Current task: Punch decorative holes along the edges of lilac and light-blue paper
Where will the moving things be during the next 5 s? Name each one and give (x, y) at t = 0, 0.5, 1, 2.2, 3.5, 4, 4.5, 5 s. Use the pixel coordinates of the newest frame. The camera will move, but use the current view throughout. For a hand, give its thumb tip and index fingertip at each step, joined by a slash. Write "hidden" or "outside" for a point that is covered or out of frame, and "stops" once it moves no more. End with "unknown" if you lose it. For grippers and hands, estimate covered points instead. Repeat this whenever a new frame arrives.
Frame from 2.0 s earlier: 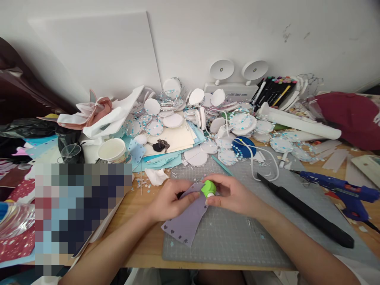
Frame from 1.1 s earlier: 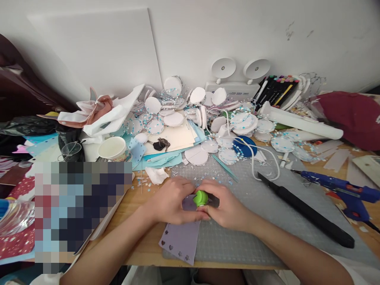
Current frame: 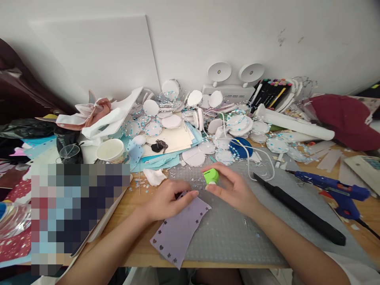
green craft hole punch: (211, 177) (199, 191) (197, 190) (186, 190) (186, 184) (183, 180) (185, 190) (189, 198)
lilac paper sheet: (180, 227) (180, 228) (180, 228) (180, 228) (228, 233) (215, 209) (217, 211) (220, 218)
left hand: (197, 193)/(188, 203) (201, 205)/(196, 191) (197, 201)/(195, 189) (194, 192)/(179, 203) (187, 180)/(194, 192) (189, 180)/(191, 188) (186, 179)/(185, 201) (195, 194)/(183, 204)
right hand: (206, 186)/(202, 173) (200, 202)/(200, 183) (199, 203)/(200, 186) (200, 192)/(199, 187) (210, 183)/(211, 179) (204, 183)/(204, 177) (206, 188)/(210, 193) (204, 193)/(211, 202)

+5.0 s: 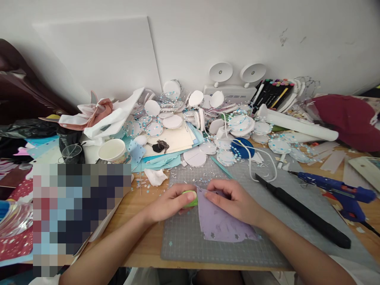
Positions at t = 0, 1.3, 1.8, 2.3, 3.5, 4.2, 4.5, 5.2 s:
green craft hole punch: (191, 199) (193, 206) (192, 209) (192, 210) (194, 205) (195, 195) (195, 192) (196, 195)
lilac paper sheet: (221, 219) (212, 228) (211, 229) (211, 232) (209, 227) (214, 217) (215, 213) (216, 218)
left hand: (197, 194)/(184, 205) (205, 221)/(184, 215) (204, 226)/(182, 217) (203, 226)/(182, 219) (206, 213)/(190, 217) (202, 205)/(201, 201) (204, 203)/(202, 192) (204, 205)/(201, 198)
right hand: (206, 193)/(213, 202) (205, 206)/(206, 213) (204, 206)/(205, 214) (204, 207)/(205, 215) (202, 212)/(190, 200) (205, 195)/(200, 191) (209, 189)/(200, 187) (208, 192)/(197, 192)

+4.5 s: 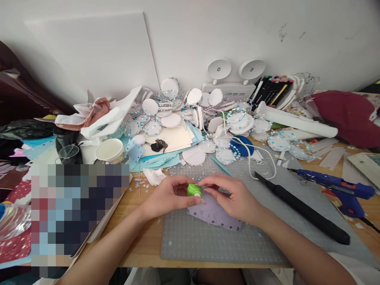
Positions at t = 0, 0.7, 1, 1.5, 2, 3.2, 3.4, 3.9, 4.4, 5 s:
green craft hole punch: (194, 191) (195, 194) (194, 195) (199, 202) (199, 201) (192, 182) (184, 173) (176, 187) (150, 221) (125, 230)
lilac paper sheet: (214, 212) (215, 217) (214, 214) (217, 229) (218, 230) (214, 217) (214, 214) (202, 202) (185, 200) (175, 200)
left hand: (203, 203)/(201, 191) (203, 204)/(200, 197) (204, 204)/(195, 199) (206, 213)/(204, 202) (210, 213)/(206, 204) (195, 179)/(194, 188) (184, 169)/(190, 178) (187, 179)/(192, 178) (182, 217)/(172, 230) (163, 229)/(145, 249)
right hand: (208, 188)/(199, 186) (207, 191)/(196, 192) (205, 208)/(194, 185) (197, 219)/(184, 192) (196, 215)/(186, 200) (204, 194)/(194, 176) (207, 188)/(204, 180) (215, 174)/(220, 175) (222, 172)/(219, 178) (200, 212)/(204, 216)

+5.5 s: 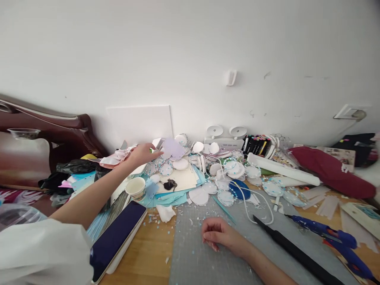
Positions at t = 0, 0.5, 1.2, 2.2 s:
lilac paper sheet: (172, 148) (174, 156) stops
crumpled white foam sheet: (138, 164) (138, 164) (138, 164) (131, 157)
left hand: (164, 154)/(157, 153) (137, 161)/(133, 164) (118, 192)/(119, 187) (122, 198)/(119, 194)
right hand: (203, 235)/(206, 241) (183, 210)/(182, 214) (136, 201)/(136, 182) (141, 166)/(140, 165)

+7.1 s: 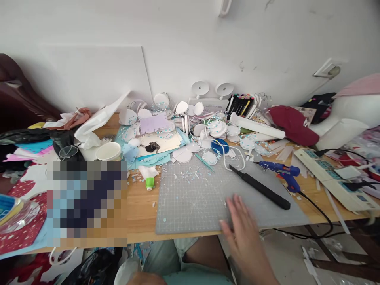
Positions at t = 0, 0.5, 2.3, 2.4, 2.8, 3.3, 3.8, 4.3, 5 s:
light-blue paper sheet with punched edges: hidden hidden hidden (192, 247) (203, 235) (199, 232) (197, 231) (196, 232) (199, 232)
right hand: (225, 222)/(228, 198) (215, 210)/(209, 189) (210, 188)/(194, 193) (216, 201)/(203, 199) (213, 194)/(210, 200) (204, 194)/(198, 189) (206, 194)/(196, 194) (209, 200)/(195, 194) (218, 209)/(211, 192)

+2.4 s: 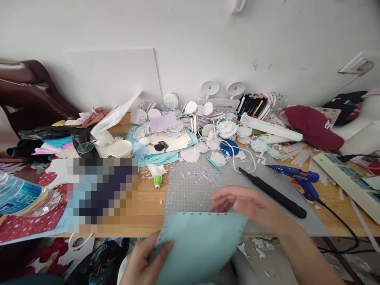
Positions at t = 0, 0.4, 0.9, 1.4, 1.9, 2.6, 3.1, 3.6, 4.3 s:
light-blue paper sheet with punched edges: (199, 246) (210, 235) (206, 232) (204, 231) (202, 232) (205, 232) (193, 233) (190, 233) (188, 227)
long black knife: (273, 193) (273, 193) (273, 193) (273, 193) (273, 193) (273, 193) (273, 193) (271, 191) (269, 222)
left hand: (173, 242)/(176, 243) (178, 212)/(179, 192) (182, 190)/(186, 196) (184, 198)/(189, 194) (185, 204)/(191, 193) (197, 221)/(195, 194) (198, 216)/(192, 189) (200, 220)/(210, 204) (194, 225)/(220, 209)
right hand: (225, 202)/(211, 200) (221, 195)/(218, 201) (211, 195)/(206, 189) (213, 195)/(203, 194) (217, 202)/(203, 194) (226, 211)/(219, 193) (233, 234)/(224, 214) (266, 192)/(262, 181) (275, 231)/(257, 217)

